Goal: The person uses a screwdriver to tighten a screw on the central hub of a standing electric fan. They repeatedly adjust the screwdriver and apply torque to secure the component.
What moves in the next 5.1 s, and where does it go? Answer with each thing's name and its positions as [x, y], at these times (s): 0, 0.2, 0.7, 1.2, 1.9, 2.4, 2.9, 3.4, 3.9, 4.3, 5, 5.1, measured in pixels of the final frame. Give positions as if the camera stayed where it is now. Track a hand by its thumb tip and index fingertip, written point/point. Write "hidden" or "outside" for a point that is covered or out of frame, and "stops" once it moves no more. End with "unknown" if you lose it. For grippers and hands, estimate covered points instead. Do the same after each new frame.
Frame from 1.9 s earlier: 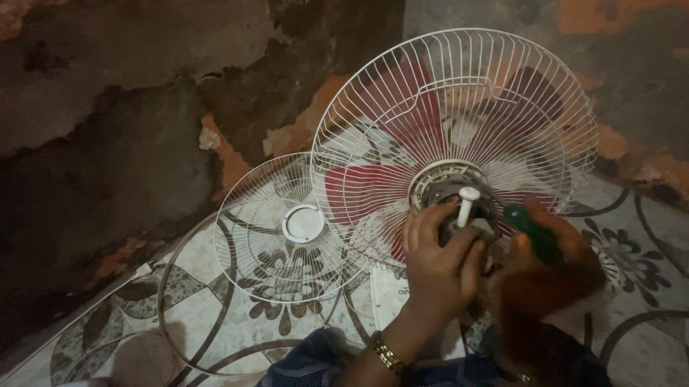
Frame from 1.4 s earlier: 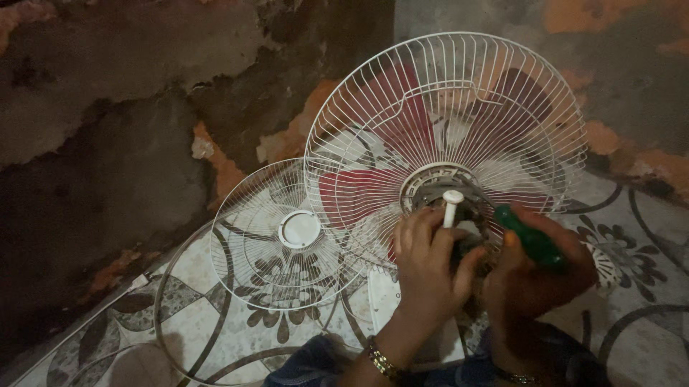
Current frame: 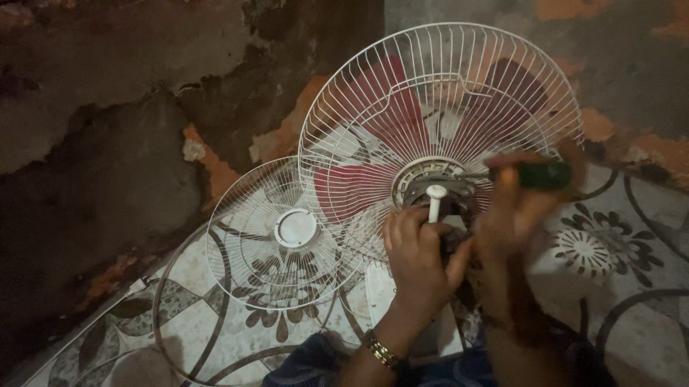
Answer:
green-handled screwdriver: [527, 175] [473, 122] [415, 155] [409, 154] [422, 163] [518, 161] [476, 150] [488, 146] [450, 134] [420, 137] [409, 149] [410, 149]
left hand: [469, 243]/[442, 226] [469, 243]/[446, 226] [468, 243]/[445, 225] [464, 242]/[424, 211] [454, 241]/[424, 202] [462, 240]/[433, 208] [367, 206]/[374, 195] [390, 206]/[396, 196] [395, 212]/[396, 198] [397, 212]/[394, 193] [412, 217]/[397, 184] [415, 218]/[396, 182]
right hand: [505, 166]/[557, 149] [452, 130]/[457, 115] [402, 171]/[416, 171] [396, 172]/[411, 171] [392, 174]/[412, 167] [520, 148]/[509, 143] [484, 138]/[478, 134] [492, 131]/[497, 126] [439, 132]/[449, 102] [410, 145]/[413, 101] [402, 156]/[404, 105] [404, 156]/[402, 112]

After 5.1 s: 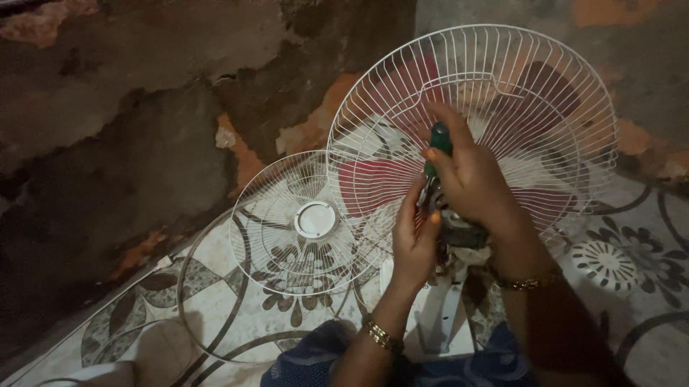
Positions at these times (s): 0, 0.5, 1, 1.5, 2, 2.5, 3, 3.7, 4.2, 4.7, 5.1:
green-handled screwdriver: [438, 144] [429, 163] [418, 182] [432, 199] [423, 203] [436, 201] [421, 205] [387, 198] [392, 196] [391, 200] [415, 198]
left hand: [437, 213]/[420, 177] [430, 210]/[416, 176] [417, 206]/[404, 177] [420, 212]/[412, 195] [421, 216]/[420, 194] [425, 207]/[418, 192] [419, 209]/[413, 195] [410, 201]/[403, 195] [411, 203]/[409, 187] [415, 198]/[409, 196] [419, 214]/[416, 191]
right hand: [431, 151]/[433, 107] [424, 168]/[421, 139] [415, 190]/[407, 165] [410, 216]/[411, 185] [410, 216]/[410, 195] [418, 206]/[415, 195] [418, 214]/[409, 199] [423, 212]/[405, 189] [413, 202]/[416, 186] [414, 199]/[415, 183] [418, 191]/[419, 180]

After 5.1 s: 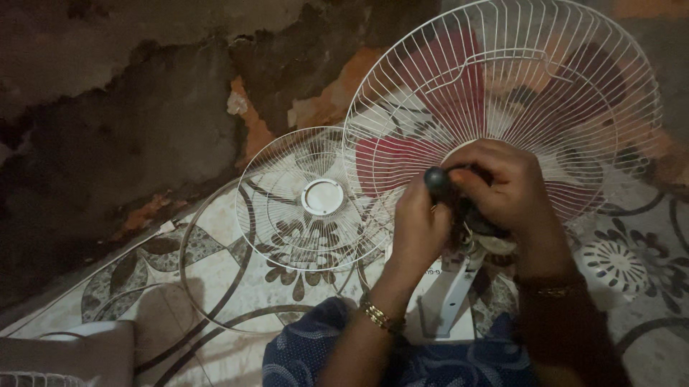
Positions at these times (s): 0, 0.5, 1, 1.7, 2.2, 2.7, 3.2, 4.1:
green-handled screwdriver: [438, 182] [417, 174] [433, 177] [432, 172] [451, 176] [451, 180] [452, 183] [462, 179]
left hand: [441, 199]/[440, 175] [438, 183]/[434, 180] [440, 190]/[438, 178] [443, 188]/[442, 172] [448, 196]/[446, 171] [442, 191]/[438, 178] [446, 191]/[437, 178] [454, 196]/[455, 178]
right hand: [447, 173]/[448, 162] [449, 173]/[449, 161] [449, 172]/[449, 161] [450, 175]/[451, 160] [440, 194]/[449, 165] [436, 197]/[447, 171] [437, 201]/[440, 166] [446, 189]/[447, 163]

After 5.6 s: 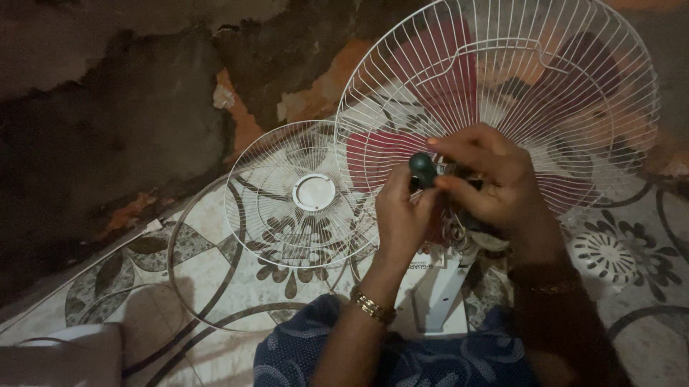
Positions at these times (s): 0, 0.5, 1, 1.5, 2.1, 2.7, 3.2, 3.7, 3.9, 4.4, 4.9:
green-handled screwdriver: [424, 170] [431, 174] [429, 177] [438, 176] [454, 172] [454, 168] [436, 168] [450, 171] [457, 173] [456, 163] [454, 168]
left hand: [434, 186]/[422, 168] [434, 188]/[425, 150] [436, 189]/[430, 164] [439, 195]/[436, 169] [443, 194]/[445, 165] [440, 191]/[440, 161] [436, 189]/[438, 169] [440, 193]/[441, 169] [440, 191]/[439, 170] [442, 185]/[436, 168] [441, 190]/[442, 167]
right hand: [435, 185]/[432, 145] [428, 193]/[428, 155] [429, 185]/[434, 150] [431, 183]/[436, 155] [431, 187]/[434, 153] [434, 185]/[434, 145] [437, 182]/[437, 151] [437, 186]/[440, 161] [436, 188]/[436, 154] [442, 176]/[447, 150] [438, 183]/[453, 134]

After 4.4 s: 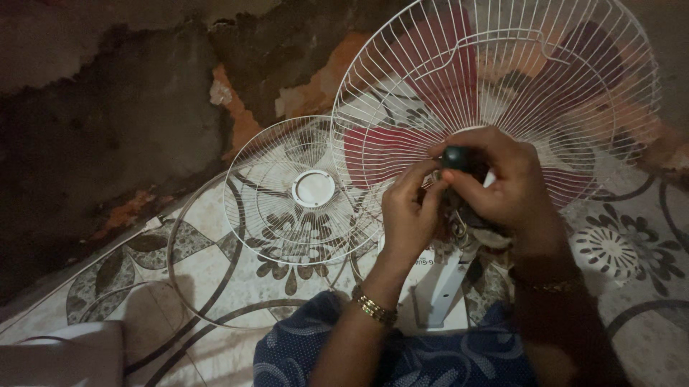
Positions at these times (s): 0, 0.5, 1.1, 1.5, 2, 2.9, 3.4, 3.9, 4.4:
green-handled screwdriver: [458, 158] [456, 162] [458, 165] [455, 157] [453, 164] [455, 175] [459, 178] [464, 179] [466, 178]
left hand: [443, 180]/[437, 163] [442, 185]/[443, 161] [439, 181]/[438, 167] [440, 185]/[440, 165] [439, 185]/[439, 164] [441, 186]/[438, 169] [441, 193]/[442, 171] [443, 193]/[446, 171] [449, 193]/[451, 180]
right hand: [444, 171]/[448, 144] [440, 178]/[455, 128] [432, 183]/[451, 149] [445, 171]/[455, 140] [438, 178]/[449, 144] [435, 193]/[440, 155] [435, 198]/[437, 152] [434, 196]/[447, 166] [445, 189]/[449, 169]

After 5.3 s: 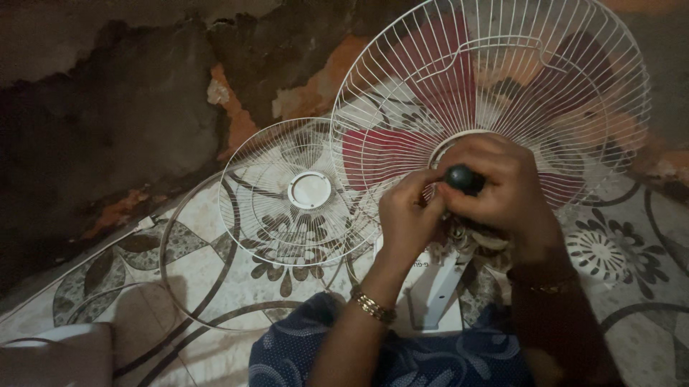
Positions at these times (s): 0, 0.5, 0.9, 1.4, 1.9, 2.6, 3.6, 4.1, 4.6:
green-handled screwdriver: [462, 177] [458, 178] [458, 171] [458, 171] [463, 172] [456, 173] [451, 183] [458, 186] [456, 192]
left hand: [443, 188]/[439, 172] [442, 194]/[437, 178] [440, 193]/[439, 171] [441, 188]/[440, 168] [444, 189]/[440, 172] [447, 193]/[443, 174] [449, 196]/[444, 160] [447, 198]/[454, 170] [451, 202]/[455, 182]
right hand: [442, 188]/[445, 169] [441, 190]/[430, 152] [434, 189]/[456, 157] [440, 181]/[439, 154] [435, 191]/[446, 158] [460, 176]/[452, 157] [457, 181]/[444, 165] [439, 201]/[453, 175] [444, 206]/[453, 169]

